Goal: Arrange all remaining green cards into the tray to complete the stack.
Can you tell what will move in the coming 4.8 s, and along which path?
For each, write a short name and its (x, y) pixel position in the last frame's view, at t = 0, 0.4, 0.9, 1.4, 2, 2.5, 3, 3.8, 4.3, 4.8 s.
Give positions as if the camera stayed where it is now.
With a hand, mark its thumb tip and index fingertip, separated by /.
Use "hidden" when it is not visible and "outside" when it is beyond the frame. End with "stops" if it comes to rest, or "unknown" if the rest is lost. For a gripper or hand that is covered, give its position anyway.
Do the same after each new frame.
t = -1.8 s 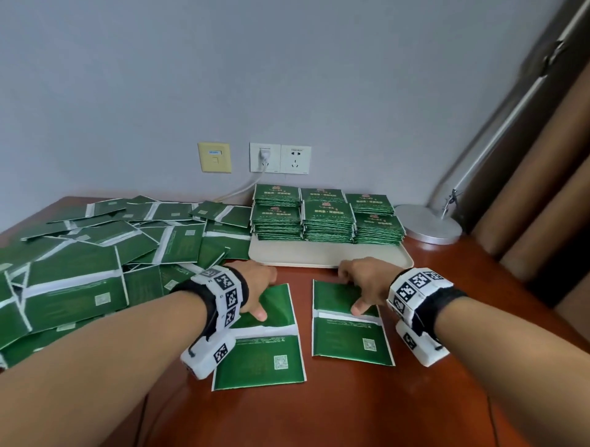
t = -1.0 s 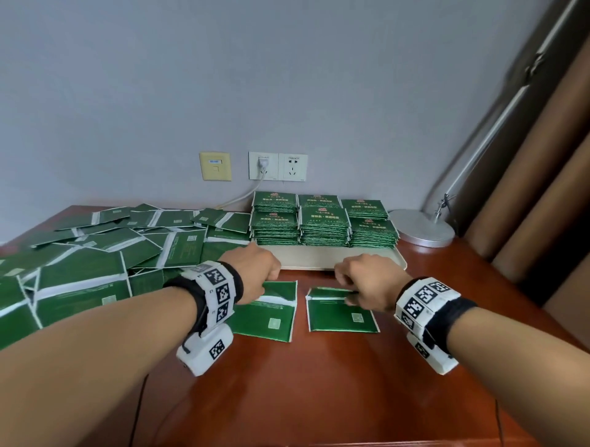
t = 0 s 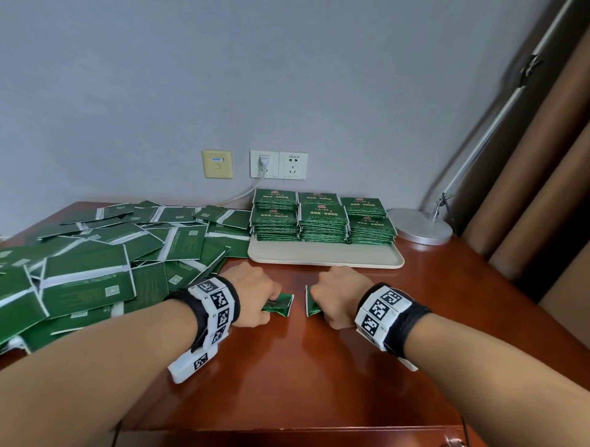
green card with white stripe: (275, 303) (275, 298) (278, 204) (280, 212) (281, 215) (282, 214) (275, 215) stops
green card with white stripe: (316, 300) (318, 294) (362, 196) (362, 218) (363, 220) (363, 219) (369, 222) stops
green card with white stripe: hidden hidden hidden hidden hidden hidden hidden (144, 294) (144, 317) (168, 315)
green card with white stripe: hidden hidden hidden hidden hidden hidden hidden hidden (209, 288) (243, 291)
left hand: (268, 311)/(270, 299) (259, 298)/(262, 298) (273, 206)/(275, 203) (274, 212)/(282, 207) (282, 223)/(284, 213) (285, 223)/(287, 213) (270, 228)/(267, 215) (151, 316)/(164, 284) (158, 323)/(175, 288) (177, 323)/(203, 292)
right hand: (331, 314)/(329, 304) (335, 302)/(333, 296) (371, 200)/(375, 200) (364, 222)/(359, 220) (356, 224)/(359, 221) (356, 226)/(358, 219) (348, 226)/(352, 225) (189, 301)/(187, 281) (205, 295)/(231, 279) (260, 291)/(270, 289)

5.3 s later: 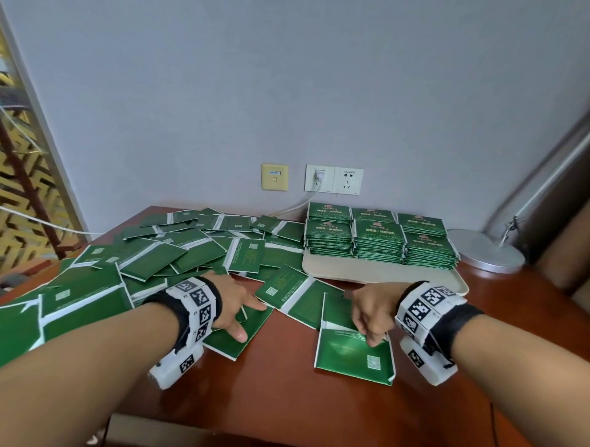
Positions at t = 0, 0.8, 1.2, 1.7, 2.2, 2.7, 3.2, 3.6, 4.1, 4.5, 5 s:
green card with white stripe: (235, 327) (326, 326) (320, 322) (322, 320) (334, 316) (346, 322) (351, 318) (350, 319) (347, 224) (338, 216) (338, 227)
green card with white stripe: (355, 339) (412, 357) (418, 357) (420, 358) (415, 333) (399, 340) (385, 335) (384, 333) (422, 252) (427, 227) (419, 237)
left hand: (250, 340)/(267, 306) (330, 336)/(322, 331) (320, 333)/(310, 280) (322, 334)/(306, 280) (332, 292)/(332, 298) (336, 339)/(339, 313) (337, 317)/(336, 314) (335, 320)/(338, 317) (340, 228)/(347, 226) (340, 210)/(345, 211) (345, 237)/(343, 227)
right hand: (371, 341)/(366, 338) (408, 345)/(405, 322) (417, 349)/(404, 315) (415, 351)/(410, 334) (426, 318)/(413, 307) (431, 365)/(420, 351) (401, 350)/(395, 343) (399, 334)/(393, 332) (432, 257)/(419, 254) (437, 230)/(425, 222) (410, 243)/(415, 238)

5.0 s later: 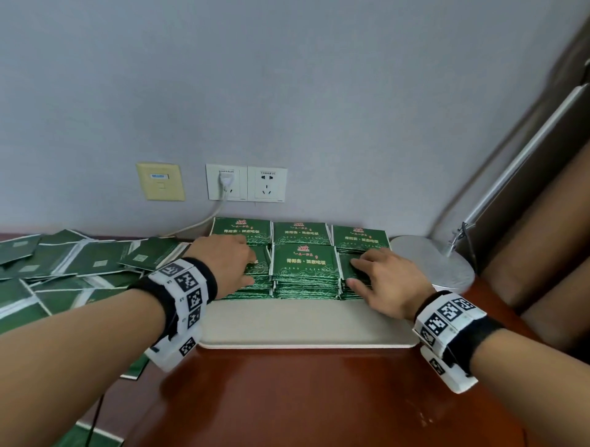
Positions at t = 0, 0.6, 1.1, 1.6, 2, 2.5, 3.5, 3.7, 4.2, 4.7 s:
green card with white stripe: (358, 266) (358, 262) (372, 267) stops
left hand: (257, 278)/(256, 258) (255, 279)/(258, 253) (178, 328)/(178, 291) outside outside outside outside/(217, 446) outside/(229, 408) outside/(228, 393) outside/(216, 379)
right hand: (347, 278)/(353, 266) (354, 275)/(356, 257) (275, 317)/(272, 289) outside outside outside outside outside/(345, 430) outside/(297, 416) outside/(295, 393)

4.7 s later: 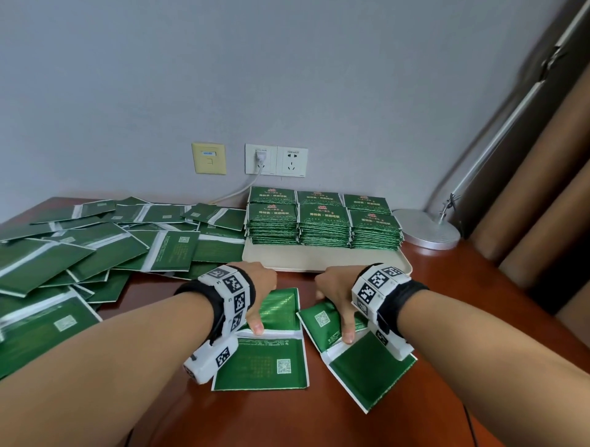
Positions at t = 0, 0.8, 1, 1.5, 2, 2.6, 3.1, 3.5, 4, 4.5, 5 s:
green card with white stripe: (264, 339) (273, 323) (285, 325) (289, 323) (287, 322) (289, 311) (287, 317) (291, 312) (282, 205) (278, 206) (280, 215)
green card with white stripe: (354, 352) (345, 326) (329, 321) (322, 328) (327, 327) (314, 315) (317, 315) (315, 313) (351, 212) (361, 215) (364, 220)
left hand: (260, 335)/(263, 285) (267, 308)/(276, 298) (283, 345)/(284, 313) (274, 341)/(279, 312) (268, 329)/(289, 307) (288, 319)/(282, 308) (257, 319)/(285, 303) (272, 313)/(275, 311) (262, 202)/(279, 200) (262, 201)/(279, 198) (283, 222)/(281, 206)
right hand: (347, 339)/(319, 295) (340, 325)/(343, 298) (338, 351)/(340, 322) (345, 340)/(344, 328) (351, 341)/(341, 318) (329, 323)/(325, 309) (340, 331)/(334, 315) (339, 325)/(333, 309) (364, 214)/(353, 209) (372, 213)/(362, 212) (352, 226)/(363, 221)

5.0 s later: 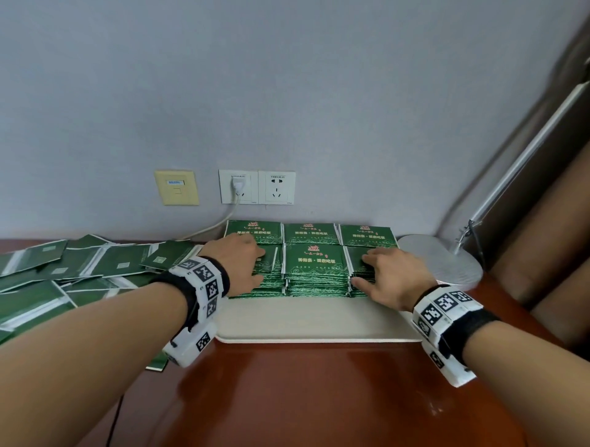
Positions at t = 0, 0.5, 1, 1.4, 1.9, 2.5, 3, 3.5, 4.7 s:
green card with white stripe: (261, 259) (266, 257) (257, 256) (249, 254) stops
green card with white stripe: (365, 260) (365, 260) (361, 257) (377, 254) stops
green card with white stripe: (99, 326) (99, 326) (99, 326) (99, 326) (99, 326) (101, 331) (153, 431) outside outside
left hand: (263, 274)/(262, 249) (272, 275)/(277, 248) (254, 285)/(253, 251) (121, 358)/(112, 327) outside outside outside outside/(219, 433) (231, 439)/(237, 374)
right hand: (351, 277)/(364, 265) (354, 272)/(364, 264) (357, 276)/(352, 252) (213, 352)/(215, 325) (81, 432)/(101, 384) (58, 435)/(94, 364) outside/(137, 407) outside outside/(331, 396)

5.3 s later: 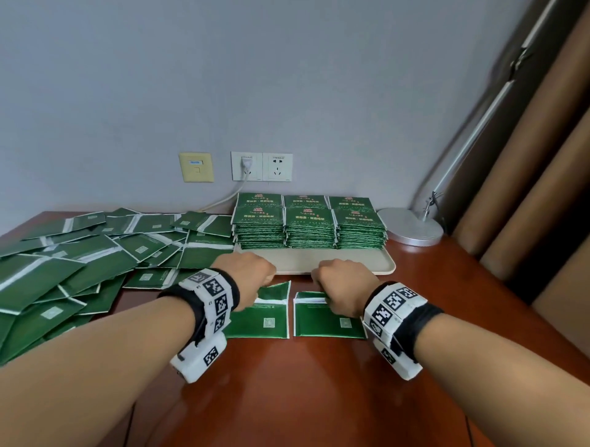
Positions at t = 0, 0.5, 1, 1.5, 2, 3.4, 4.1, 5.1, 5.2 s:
green card with white stripe: (261, 312) (274, 316) (276, 314) (276, 313) (274, 313) (264, 258) (259, 259) stops
green card with white stripe: (327, 315) (310, 313) (299, 311) (298, 311) (301, 312) (315, 259) stops
left hand: (250, 287)/(257, 284) (261, 334)/(271, 305) (264, 327)/(271, 308) (258, 320)/(270, 305) (249, 315)/(271, 309) (294, 282)/(284, 255) (266, 288)/(254, 260) (0, 392)/outside outside
right hand: (328, 296)/(320, 287) (332, 333)/(323, 319) (311, 330)/(310, 315) (313, 332)/(311, 318) (319, 321)/(310, 307) (291, 291)/(301, 253) (268, 294)/(267, 255) (37, 393)/(47, 352) (19, 405)/(25, 362)

